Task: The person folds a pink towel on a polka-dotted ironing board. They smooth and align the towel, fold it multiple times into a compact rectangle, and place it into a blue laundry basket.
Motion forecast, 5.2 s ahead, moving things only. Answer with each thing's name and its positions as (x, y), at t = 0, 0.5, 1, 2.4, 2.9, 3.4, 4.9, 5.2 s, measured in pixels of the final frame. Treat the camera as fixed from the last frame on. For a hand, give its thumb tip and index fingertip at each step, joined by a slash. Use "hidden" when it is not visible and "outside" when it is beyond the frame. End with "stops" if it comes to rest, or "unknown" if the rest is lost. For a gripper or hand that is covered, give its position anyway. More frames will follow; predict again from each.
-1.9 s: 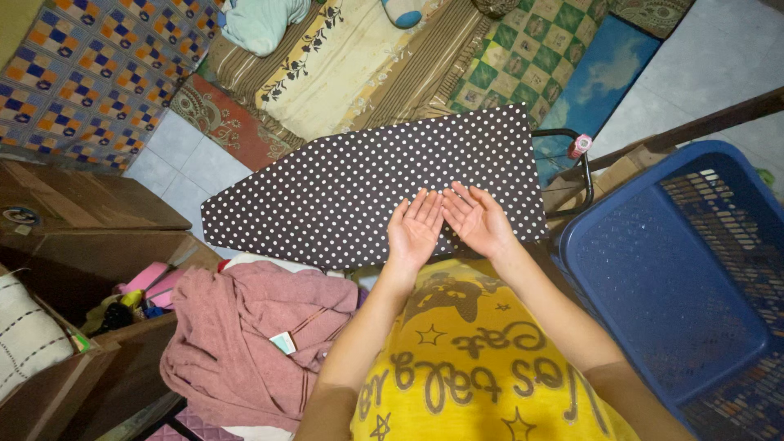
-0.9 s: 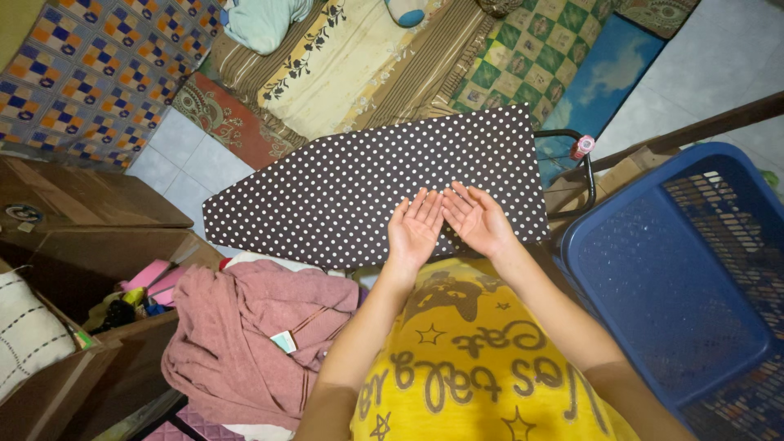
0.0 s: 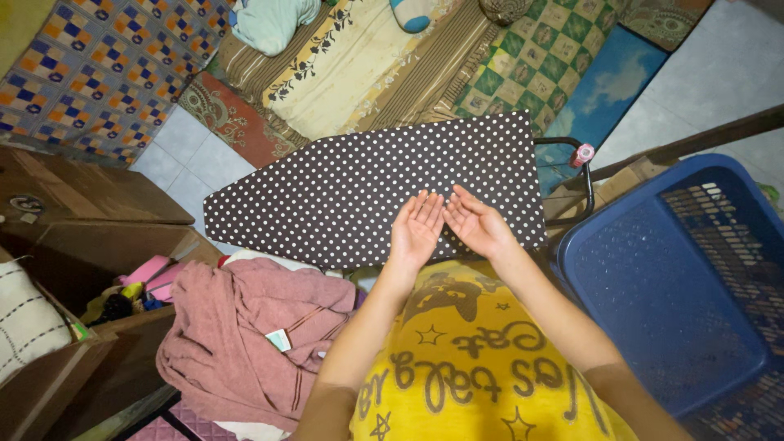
pink towel: (251, 339) (251, 339) (251, 339) (257, 311) (257, 315) (285, 253) (347, 204) (352, 197)
left hand: (412, 202)/(424, 197) (402, 223)/(394, 242) (318, 299)/(324, 297) (197, 426)/outside outside/(170, 435) (240, 393)/(194, 392) (284, 248)/(271, 229) (292, 204)/(282, 170)
right hand: (467, 199)/(457, 189) (439, 208)/(434, 211) (331, 294)/(325, 296) (192, 408)/(208, 396) outside/(146, 413) (200, 397)/(161, 338) (410, 185)/(420, 173) (427, 213)/(442, 188)

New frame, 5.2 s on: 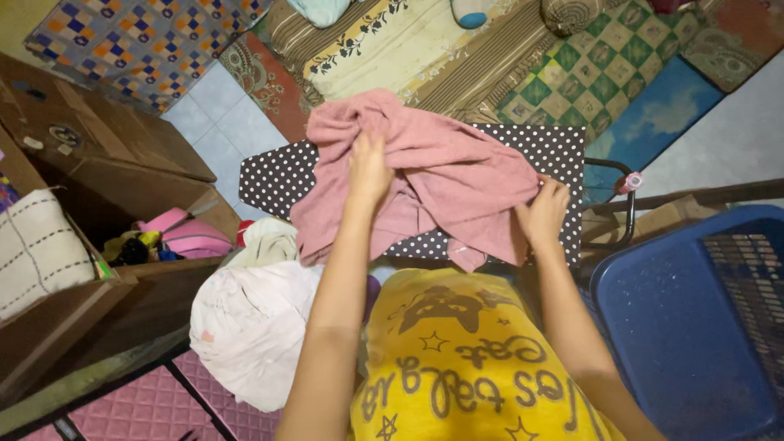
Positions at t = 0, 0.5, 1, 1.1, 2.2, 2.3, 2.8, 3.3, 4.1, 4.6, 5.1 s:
pink towel: (410, 174) (416, 176) (416, 175) (413, 175) (412, 173) (413, 172) (426, 167) (411, 160) (400, 166) stops
left hand: (384, 165)/(384, 127) (448, 222)/(445, 212) (465, 183)/(470, 179) (455, 170)/(458, 167) (467, 216)/(471, 217) (461, 211)/(465, 212) (313, 149)/(316, 146) (409, 177)/(408, 167) (387, 188)/(383, 176) (444, 211)/(437, 209) (451, 216)/(444, 202)
right hand: (518, 200)/(542, 177) (494, 240)/(504, 237) (492, 224)/(495, 206) (497, 205)/(495, 202) (515, 190)/(516, 190) (527, 182)/(526, 181) (634, 163)/(635, 165) (442, 181)/(450, 177) (489, 179)/(488, 176) (471, 196)/(474, 190) (482, 199)/(484, 182)

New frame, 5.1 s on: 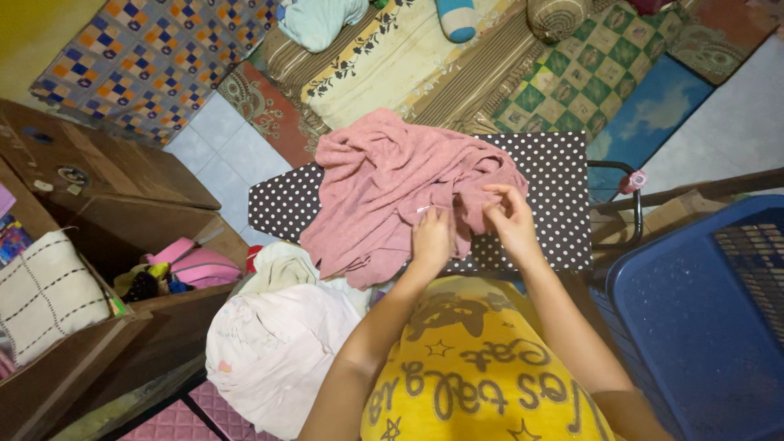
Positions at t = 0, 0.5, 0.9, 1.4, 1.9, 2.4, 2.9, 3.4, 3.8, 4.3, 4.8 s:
pink towel: (402, 186) (402, 186) (395, 187) (388, 187) (391, 186) (404, 185) (434, 180) (455, 153) (474, 161) (485, 157) (485, 158)
left hand: (455, 226)/(447, 212) (476, 222)/(466, 207) (444, 221)/(430, 202) (446, 225)/(439, 211) (381, 242)/(325, 220) (418, 148)/(427, 111) (377, 230)/(334, 226) (446, 154)/(432, 117) (471, 229)/(472, 207) (511, 212)/(488, 181) (476, 212)/(469, 197)
right hand: (485, 207)/(486, 190) (523, 194)/(527, 181) (473, 224)/(470, 201) (454, 217)/(447, 204) (470, 169)/(479, 155) (471, 213)/(481, 204) (544, 194)/(553, 193) (504, 202)/(508, 189) (543, 202)/(537, 202) (550, 183)/(548, 176) (563, 170)/(558, 169)

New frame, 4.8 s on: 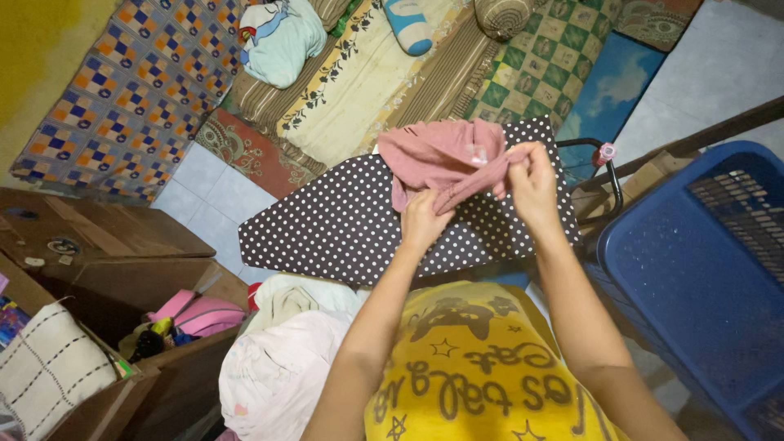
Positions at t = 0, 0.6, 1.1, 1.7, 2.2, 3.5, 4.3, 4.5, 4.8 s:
pink towel: (443, 157) (453, 138) (445, 133) (458, 128) (456, 122) (426, 156) (447, 164) stops
left hand: (448, 209)/(439, 197) (445, 179)/(435, 168) (459, 152)/(427, 135) (440, 162)/(436, 161) (459, 145)/(445, 127) (421, 218)/(419, 209) (391, 219)/(383, 209) (371, 213)/(366, 215) (362, 194)/(362, 178)
right hand: (515, 154)/(510, 154) (559, 126)/(556, 120) (512, 141)/(508, 134) (548, 118)/(548, 108) (534, 120)/(531, 112) (426, 218)/(428, 201) (538, 175)/(541, 168) (535, 192)/(539, 185) (521, 192)/(526, 187)

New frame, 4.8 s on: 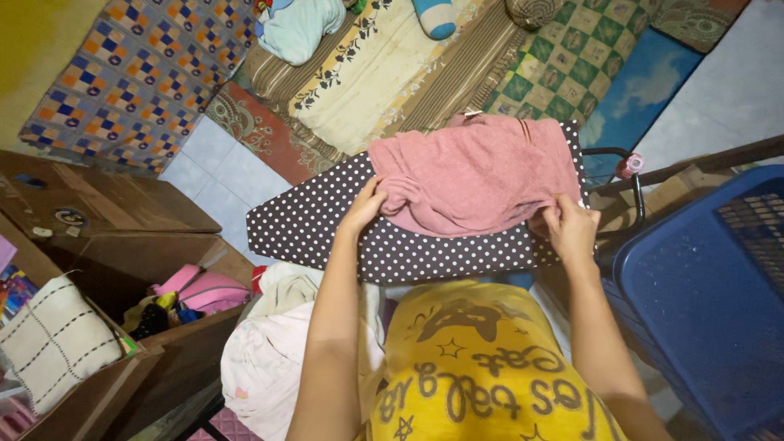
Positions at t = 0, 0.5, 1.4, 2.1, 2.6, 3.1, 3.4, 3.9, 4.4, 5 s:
pink towel: (472, 172) (434, 157) (436, 180) (445, 178) (428, 178) (433, 172) (427, 176) (416, 184) (445, 182) (446, 187)
left hand: (383, 194)/(383, 176) (286, 192)/(278, 192) (387, 228)/(387, 219) (403, 220)/(409, 205) (445, 219)/(437, 217) (330, 210)/(339, 202) (303, 205)/(311, 204) (294, 193)/(303, 185) (444, 253)/(422, 230) (440, 248)/(428, 222)
right hand: (549, 207)/(555, 202) (536, 183)/(544, 182) (514, 212)/(521, 202) (557, 189)/(564, 187) (472, 206)/(476, 199) (498, 210)/(507, 215) (489, 220)/(496, 219) (505, 214)/(513, 218) (471, 249)/(476, 247) (509, 232)/(504, 221)

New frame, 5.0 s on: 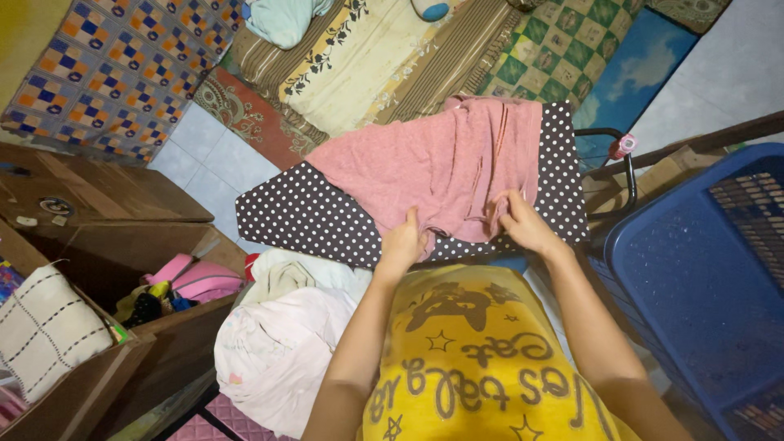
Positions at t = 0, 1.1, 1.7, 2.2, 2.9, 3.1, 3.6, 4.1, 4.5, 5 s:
pink towel: (435, 168) (428, 159) (409, 147) (421, 84) (397, 56) (417, 98) (418, 190) stops
left hand: (430, 229)/(418, 204) (432, 196)/(431, 185) (377, 217)/(374, 198) (295, 100)/(298, 89) (244, 49)/(247, 27) (269, 147)/(280, 146) (385, 238)/(381, 235) (478, 230)/(479, 219) (478, 237)/(478, 235) (432, 206)/(437, 204)
right hand: (498, 211)/(494, 201) (453, 195)/(450, 185) (462, 124)/(463, 113) (535, 41)/(549, 40) outside (568, 75)/(584, 67) (489, 225)/(489, 218) (482, 223)/(484, 207) (492, 232)/(484, 219) (492, 220)/(493, 211)

